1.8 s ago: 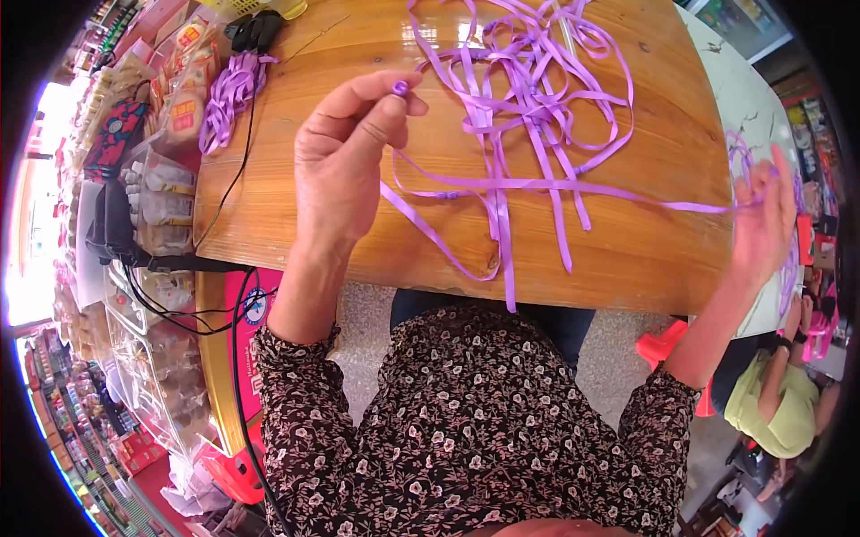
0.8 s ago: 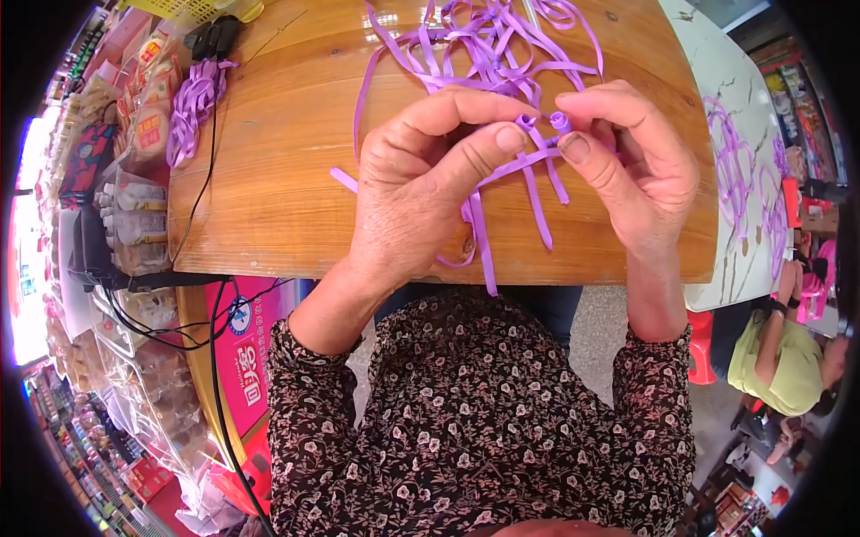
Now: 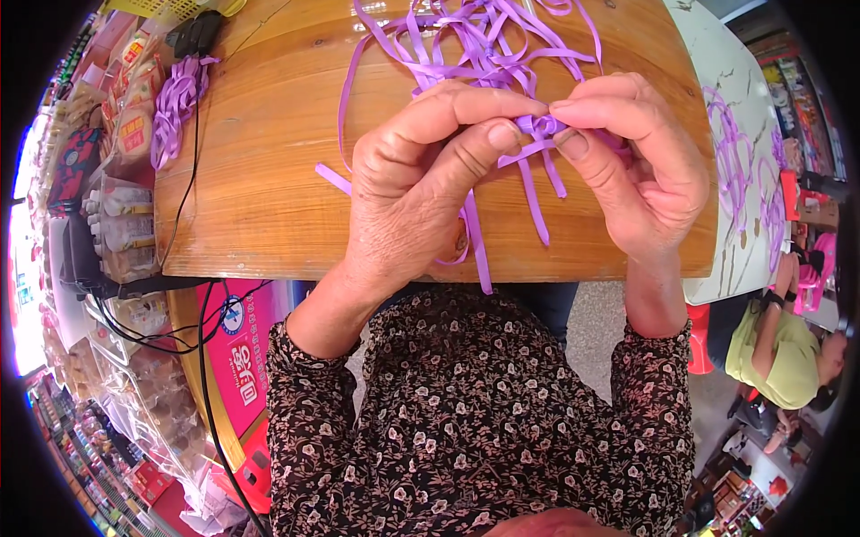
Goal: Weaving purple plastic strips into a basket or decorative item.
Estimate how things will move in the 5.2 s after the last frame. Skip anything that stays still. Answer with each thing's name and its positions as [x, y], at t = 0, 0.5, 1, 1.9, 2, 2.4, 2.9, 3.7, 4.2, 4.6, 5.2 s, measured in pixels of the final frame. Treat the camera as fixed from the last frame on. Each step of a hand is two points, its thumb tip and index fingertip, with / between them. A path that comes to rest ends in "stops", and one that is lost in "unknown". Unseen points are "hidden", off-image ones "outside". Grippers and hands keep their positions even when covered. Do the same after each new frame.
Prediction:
purple strip with plastic connectors: [537, 132] [529, 125] [527, 139] [544, 183] [546, 184] [555, 188] [552, 204] [531, 163] [551, 196] [538, 185] [537, 196]
left hand: [513, 136]/[531, 114] [503, 120]/[510, 96] [515, 159]/[513, 136] [515, 196]/[521, 163] [518, 199]/[525, 167] [538, 202]/[540, 175] [543, 221]/[540, 190] [515, 254]/[540, 235] [537, 217]/[544, 184] [519, 200]/[529, 172] [527, 209]/[524, 193]
right hand: [566, 134]/[568, 109] [554, 129]/[549, 105] [550, 141]/[549, 113] [556, 188]/[562, 161] [555, 193]/[560, 163] [563, 202]/[568, 165] [555, 238]/[568, 180] [563, 260]/[583, 257] [559, 208]/[568, 201] [555, 220]/[563, 170] [550, 214]/[552, 172]

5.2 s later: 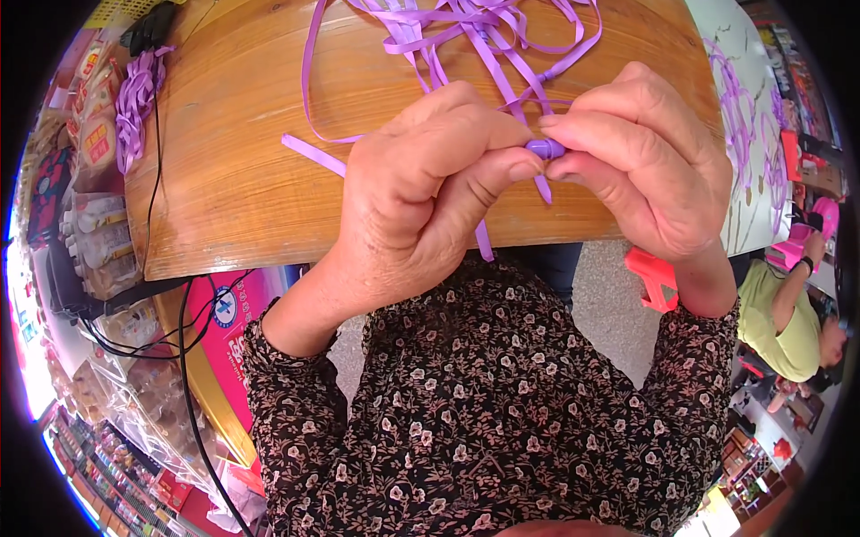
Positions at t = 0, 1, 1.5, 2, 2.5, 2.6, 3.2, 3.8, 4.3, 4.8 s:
purple strip with plastic connectors: [544, 148] [551, 185] [546, 134] [546, 132] [537, 135] [544, 147] [547, 147] [550, 128] [535, 114] [540, 143]
left hand: [532, 164]/[528, 145] [522, 187]/[541, 161] [513, 137]/[528, 127] [515, 142]/[527, 123] [516, 153]/[525, 128] [518, 164]/[529, 141] [516, 159]/[530, 142] [529, 137]/[538, 126] [509, 128]/[519, 112] [517, 152]/[523, 130]
right hand: [559, 169]/[562, 118] [559, 170]/[565, 204] [559, 153]/[551, 114] [556, 151]/[547, 106] [544, 149]/[545, 110] [547, 159]/[550, 119] [555, 165]/[561, 124] [553, 149]/[554, 109] [564, 157]/[549, 79] [549, 158]/[550, 112]

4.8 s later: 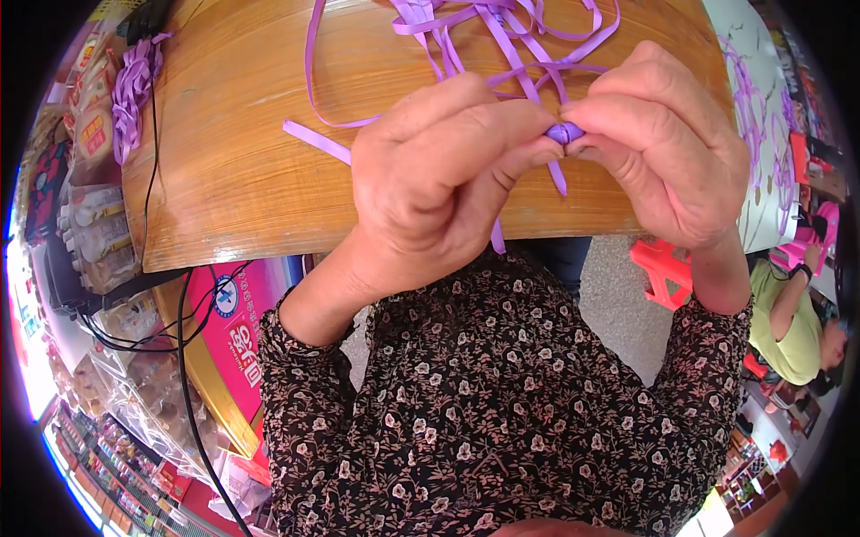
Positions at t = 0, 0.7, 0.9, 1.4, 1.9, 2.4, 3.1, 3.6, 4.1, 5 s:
purple strip with plastic connectors: [564, 133] [535, 127] [541, 134] [552, 159] [547, 155] [544, 127] [546, 162] [549, 161] [559, 180] [544, 186]
left hand: [538, 141]/[546, 118] [510, 135]/[513, 122] [518, 144]/[511, 134] [527, 178]/[529, 149] [526, 171]/[525, 143] [521, 142]/[525, 123] [527, 172]/[537, 168] [534, 174]/[541, 159] [537, 193]/[538, 165] [522, 204]/[525, 173]
right hand: [572, 148]/[577, 99] [569, 156]/[559, 105] [561, 154]/[562, 83] [556, 174]/[571, 143] [557, 171]/[563, 152] [567, 136]/[561, 94] [564, 181]/[557, 137] [563, 182]/[566, 135] [572, 196]/[577, 154] [556, 161]/[536, 204]

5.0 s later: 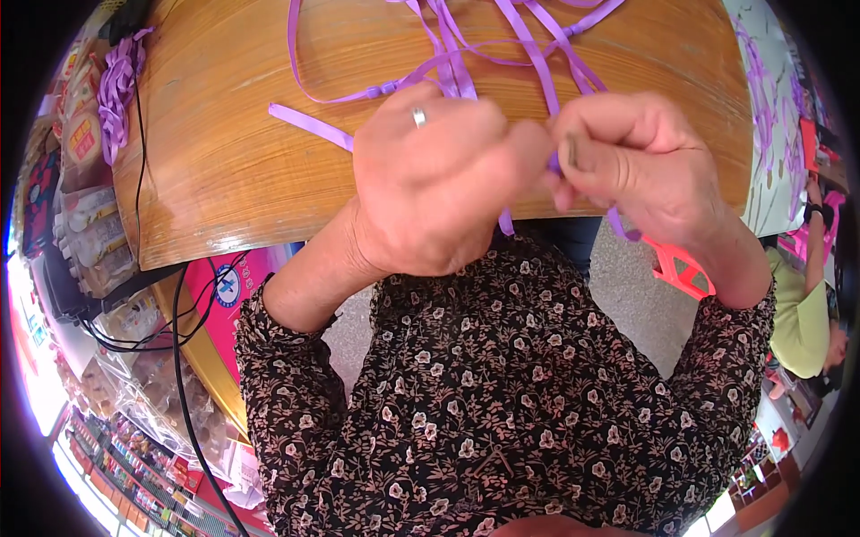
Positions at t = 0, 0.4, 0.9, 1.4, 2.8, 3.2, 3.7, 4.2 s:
purple strip with plastic connectors: [555, 162] [545, 112] [564, 151] [609, 131] hidden hidden hidden hidden
purple strip with plastic connectors: [380, 90] [380, 90] [380, 90] [380, 90] [380, 90] [380, 90] [339, 112] [438, 14]
left hand: [530, 182]/[533, 148] [534, 129]/[525, 107] [549, 152]/[538, 134] [591, 136]/[585, 124] outside outside outside outside
right hand: [569, 134]/[546, 182] [570, 157]/[556, 49] [575, 169]/[578, 145] [658, 118]/[616, 137] [740, 56]/[734, 39] outside [418, 35]/[401, 5] outside

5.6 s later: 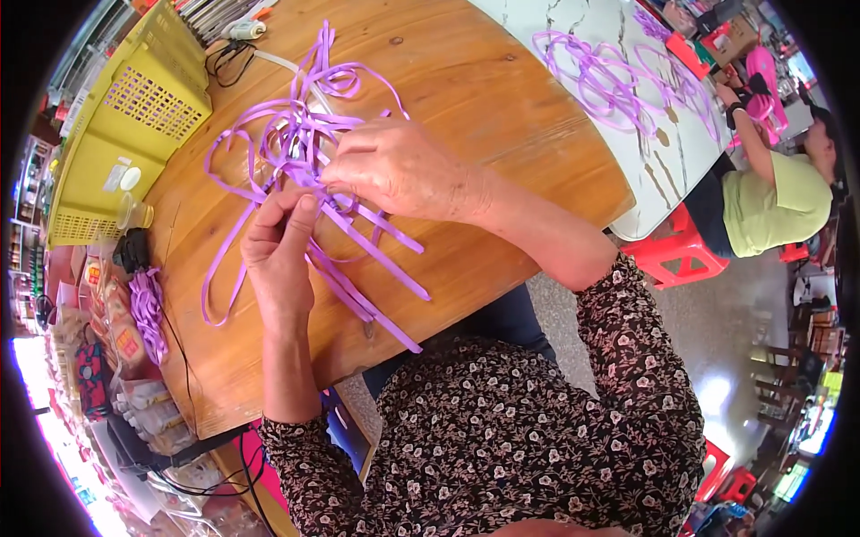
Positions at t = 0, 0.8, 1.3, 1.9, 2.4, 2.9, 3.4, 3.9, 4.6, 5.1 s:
purple strip with plastic connectors: [246, 262] [245, 260] [245, 256] [254, 245] [256, 249] [262, 251] [266, 249] [266, 251] [267, 252] [271, 257]
left hand: [308, 201]/[308, 186] [315, 201]/[312, 197] [313, 204]/[309, 196] [329, 201]/[325, 192] [323, 205]/[329, 199] [334, 209]/[338, 204] [327, 205]/[333, 201] [315, 212]/[317, 205] [311, 208]/[318, 198] [315, 214]/[327, 197]
right hand: [346, 186]/[332, 174] [353, 211]/[346, 206] [345, 190]/[317, 181] [342, 196]/[314, 181] [346, 200]/[321, 193] [350, 216]/[324, 195] [324, 207]/[315, 195] [344, 182]/[336, 181] stops

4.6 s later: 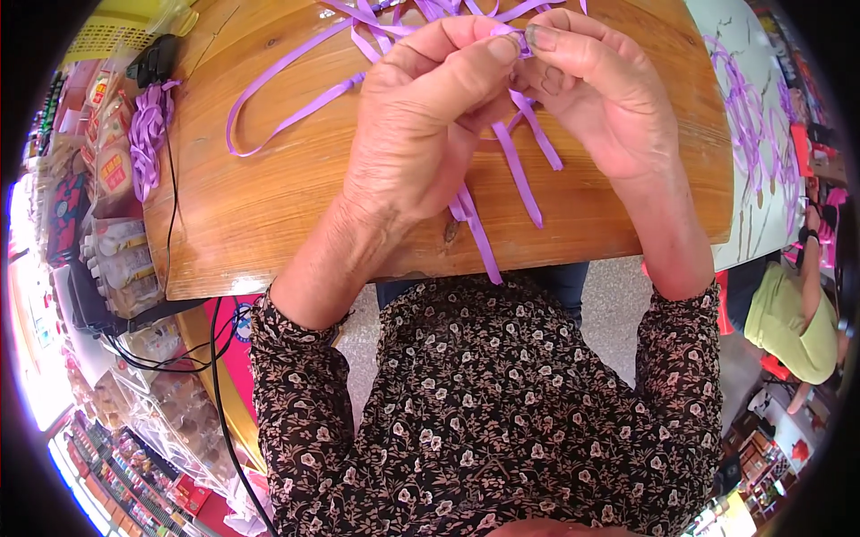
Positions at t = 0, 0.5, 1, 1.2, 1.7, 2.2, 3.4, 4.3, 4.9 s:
purple strip with plastic connectors: [352, 82] [356, 91] [359, 87] [360, 85] [367, 83] [352, 91] [332, 93] [342, 89] [350, 85]
left hand: [497, 45]/[510, 39] [506, 54]/[533, 45] [468, 35]/[495, 35] [473, 31]/[497, 40] [481, 44]/[497, 49] [485, 48]/[505, 48] [494, 41]/[488, 25] [491, 48]/[496, 39] [496, 55]/[500, 55]
right hand: [542, 34]/[527, 30] [551, 40]/[543, 35] [547, 49]/[540, 16] [543, 47]/[534, 15] [541, 56]/[548, 35] [555, 31]/[550, 13] [593, 39]/outside [518, 63]/[503, 18] [528, 56]/[514, 36]

